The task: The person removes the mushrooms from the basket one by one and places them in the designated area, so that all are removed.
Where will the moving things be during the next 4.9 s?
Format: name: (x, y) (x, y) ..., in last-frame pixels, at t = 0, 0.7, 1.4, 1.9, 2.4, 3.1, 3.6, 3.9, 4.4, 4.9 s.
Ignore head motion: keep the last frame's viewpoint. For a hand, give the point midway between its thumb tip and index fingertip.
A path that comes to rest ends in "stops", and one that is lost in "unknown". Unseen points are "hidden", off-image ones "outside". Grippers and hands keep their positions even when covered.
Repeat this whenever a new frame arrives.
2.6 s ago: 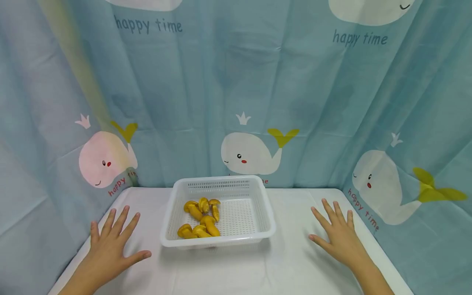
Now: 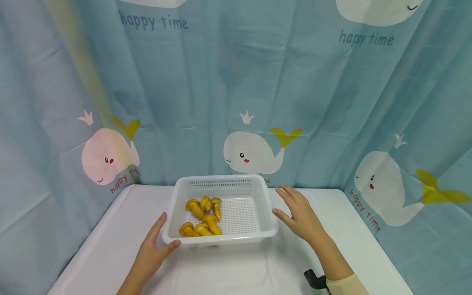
right hand: (271, 202) (262, 196) (253, 180) (240, 174) (220, 173) (215, 180) (210, 186) (209, 193) (209, 200) (209, 203)

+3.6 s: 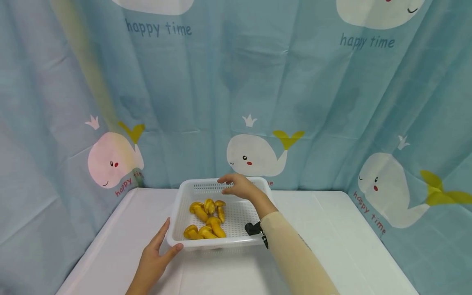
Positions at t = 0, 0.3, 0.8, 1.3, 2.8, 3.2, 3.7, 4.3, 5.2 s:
yellow mushroom: (221, 210) (221, 210) (221, 210) (220, 210) (224, 195) (232, 191) (251, 188) (275, 189) (284, 197)
right hand: (214, 188) (213, 195) (213, 203) (213, 205) (217, 190) (224, 186) (245, 182) (270, 184) (279, 191)

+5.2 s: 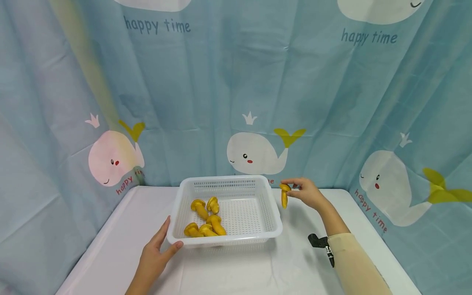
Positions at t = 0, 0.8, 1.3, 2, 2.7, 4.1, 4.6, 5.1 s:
yellow mushroom: (285, 195) (284, 206) (283, 210) stops
right hand: (280, 190) (279, 200) (279, 204) (278, 205) (277, 205) (281, 182) (271, 171) (252, 165)

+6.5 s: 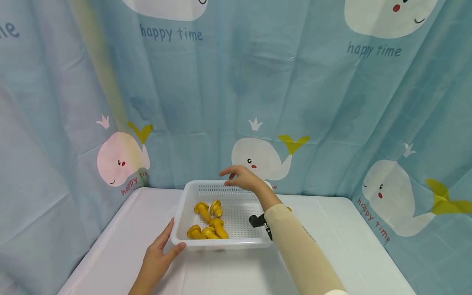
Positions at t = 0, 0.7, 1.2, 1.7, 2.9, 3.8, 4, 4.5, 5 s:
yellow mushroom: (217, 209) (217, 209) (217, 209) (217, 209) (217, 209) (215, 199) (215, 195) (216, 193) (229, 194)
right hand: (216, 182) (208, 192) (210, 199) (210, 203) (211, 205) (208, 193) (208, 189) (211, 185) (225, 185)

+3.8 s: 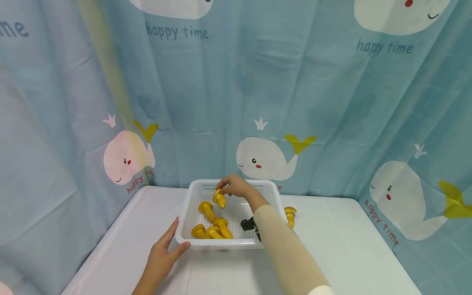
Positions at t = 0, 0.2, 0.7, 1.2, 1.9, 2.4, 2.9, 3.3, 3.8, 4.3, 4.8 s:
yellow mushroom: (220, 198) (220, 194) (221, 193) (234, 194) (254, 198) (272, 199) (285, 200) (292, 201) (301, 205) (308, 209) (312, 213)
right hand: (212, 193) (212, 189) (215, 184) (229, 185) (251, 188) (269, 189) (283, 191) (290, 192) (300, 196) (308, 200) (312, 206)

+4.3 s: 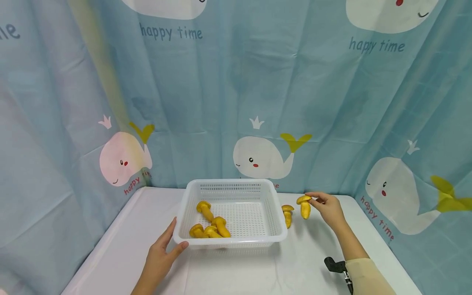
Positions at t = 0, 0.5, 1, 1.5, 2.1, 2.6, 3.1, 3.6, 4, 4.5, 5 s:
yellow mushroom: (305, 206) (308, 211) (306, 213) (303, 212) (305, 216) stops
right hand: (305, 198) (308, 204) (306, 207) (304, 208) (305, 209) (307, 211) (308, 210) (303, 203) (290, 202) (274, 200) (252, 187)

